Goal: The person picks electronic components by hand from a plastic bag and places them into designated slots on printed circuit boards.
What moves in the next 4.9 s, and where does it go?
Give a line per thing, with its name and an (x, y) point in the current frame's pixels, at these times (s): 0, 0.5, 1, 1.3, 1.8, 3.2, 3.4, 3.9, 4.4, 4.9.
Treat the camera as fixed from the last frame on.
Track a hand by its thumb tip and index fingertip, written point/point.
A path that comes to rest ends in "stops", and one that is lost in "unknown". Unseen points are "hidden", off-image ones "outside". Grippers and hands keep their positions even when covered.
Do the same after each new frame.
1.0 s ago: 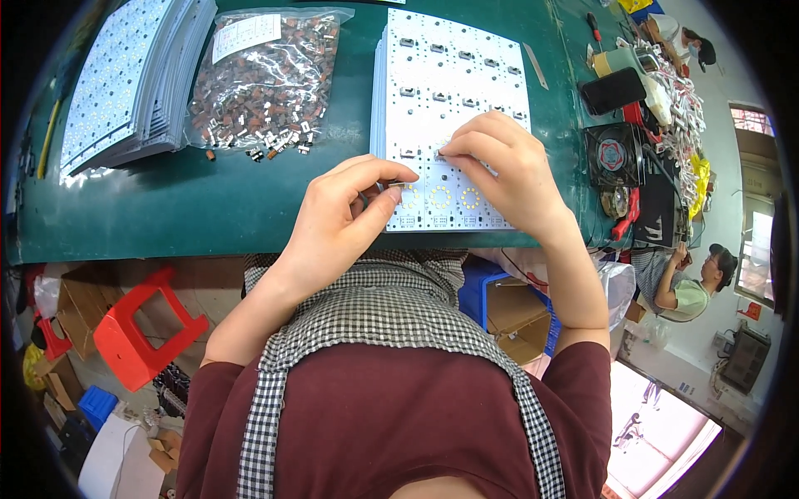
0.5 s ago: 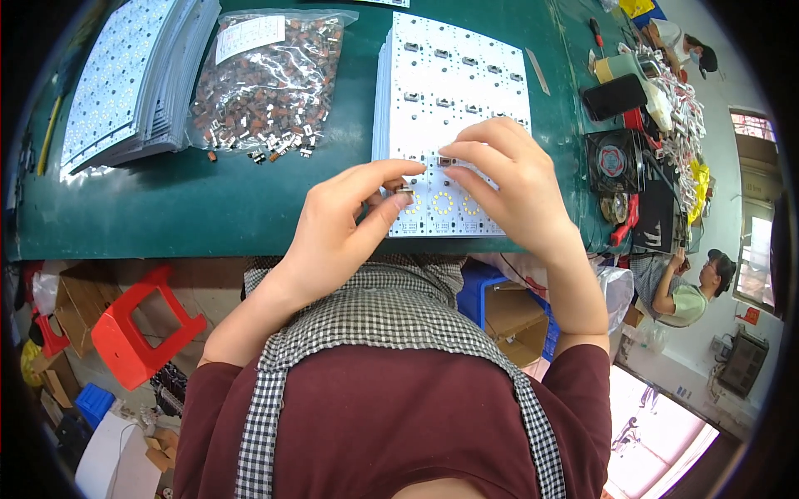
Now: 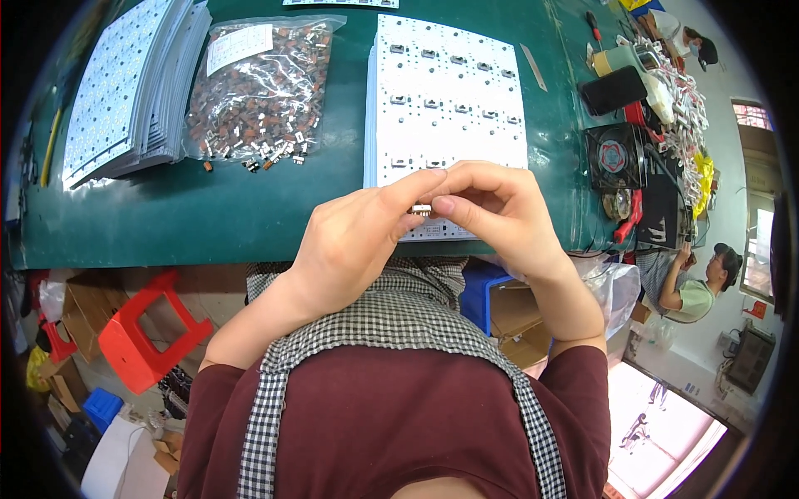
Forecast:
small brown and silver slide switch: (422, 208) (469, 167) stops
small brown and silver slide switch: hidden hidden hidden (299, 163) (427, 198) (490, 170) stops
left hand: (407, 216)/(436, 170) (302, 164)/(292, 153) (299, 169)/(291, 159) (305, 170)/(296, 162) (417, 209)/(425, 185) (276, 161)/(273, 157) (277, 160)/(272, 155) (392, 177)/(392, 162) (407, 168)/(405, 156) (406, 169)/(404, 157)
right hand: (437, 205)/(428, 194) (481, 173)/(479, 162) (475, 172)/(474, 163) (474, 171)/(475, 163) (468, 186)/(469, 167) (502, 175)/(501, 166) (499, 175)/(498, 166) (503, 175)/(498, 165) (504, 179)/(498, 168) (512, 181)/(498, 168)

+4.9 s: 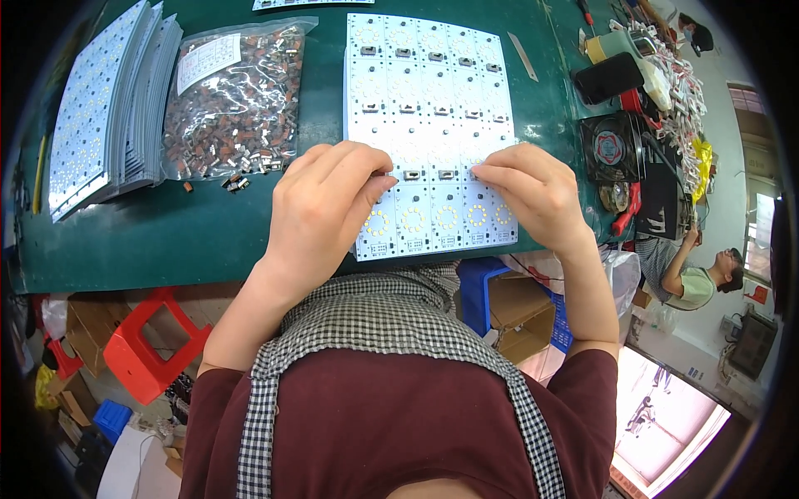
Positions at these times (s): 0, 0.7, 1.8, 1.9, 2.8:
small brown and silver slide switch: (476, 175) (476, 174) (476, 195) (474, 194) (465, 188)
right hand: (501, 183)/(486, 171) (499, 183)/(486, 171) (491, 188)/(461, 180) (488, 187)/(458, 179) (481, 184)/(447, 177)

